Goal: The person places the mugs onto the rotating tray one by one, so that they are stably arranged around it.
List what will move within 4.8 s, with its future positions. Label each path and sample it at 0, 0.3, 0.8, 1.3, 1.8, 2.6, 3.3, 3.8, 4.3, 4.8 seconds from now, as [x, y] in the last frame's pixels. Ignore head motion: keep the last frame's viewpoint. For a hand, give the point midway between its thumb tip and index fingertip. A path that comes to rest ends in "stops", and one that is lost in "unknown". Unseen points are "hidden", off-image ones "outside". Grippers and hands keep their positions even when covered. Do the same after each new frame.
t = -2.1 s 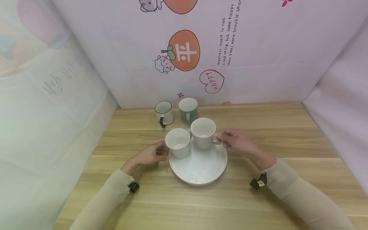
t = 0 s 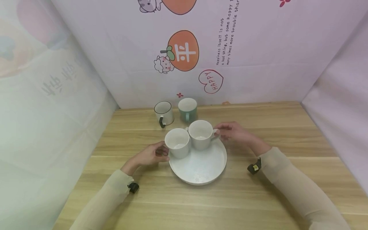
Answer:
left hand: [174, 153] [174, 152] [174, 153] [174, 152] [173, 152] [168, 148] [161, 134] [161, 127] [163, 123] [164, 121]
right hand: [218, 132] [219, 131] [218, 130] [219, 130] [222, 131] [226, 136] [226, 142] [225, 142] [225, 143] [226, 146]

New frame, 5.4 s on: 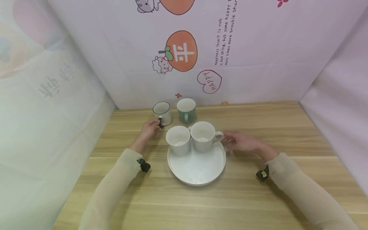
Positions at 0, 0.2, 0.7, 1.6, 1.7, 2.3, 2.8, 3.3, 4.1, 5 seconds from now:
white mug with black rim and handle: [163, 114] [163, 114] [163, 114] [163, 114] [163, 114] [163, 114] [163, 114] [163, 114] [162, 115] [157, 119]
left hand: [164, 121] [164, 121] [164, 120] [165, 120] [165, 120] [166, 121] [166, 121] [166, 121] [164, 122] [158, 126]

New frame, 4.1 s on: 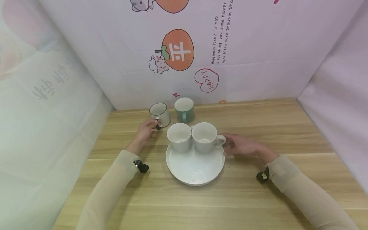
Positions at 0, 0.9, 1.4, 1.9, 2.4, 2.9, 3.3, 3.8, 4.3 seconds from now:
white mug with black rim and handle: [160, 115] [154, 119] [152, 119] [152, 118] [152, 118] [156, 118] [162, 122] [173, 128] [181, 135]
left hand: [162, 122] [156, 127] [153, 127] [152, 129] [152, 129] [154, 132] [159, 136] [167, 144] [174, 150]

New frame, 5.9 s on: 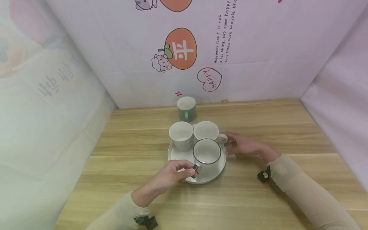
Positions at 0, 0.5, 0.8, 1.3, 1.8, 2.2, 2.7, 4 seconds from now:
left hand: [200, 173] [203, 175] [204, 175] [205, 176] [205, 176] [206, 176] [204, 175] [178, 161]

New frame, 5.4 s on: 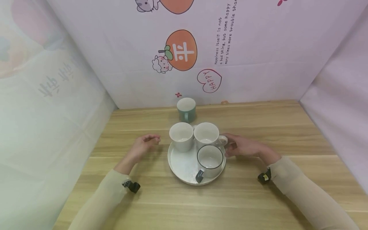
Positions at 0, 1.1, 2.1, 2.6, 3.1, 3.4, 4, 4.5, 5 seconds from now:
left hand: [162, 138] [170, 124] [181, 120] [185, 118] [188, 118] [189, 117] [182, 118] [184, 117] [186, 118]

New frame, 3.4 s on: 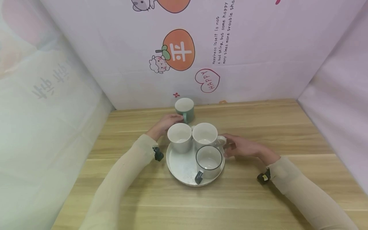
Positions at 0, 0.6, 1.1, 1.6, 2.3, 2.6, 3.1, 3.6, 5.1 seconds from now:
green mug: [185, 110] [183, 111] [183, 110] [183, 110] [183, 110] [183, 111] [183, 110] [183, 111] [168, 112]
left hand: [187, 118] [180, 118] [182, 117] [184, 118] [186, 118] [186, 118] [185, 117] [183, 118] [168, 120]

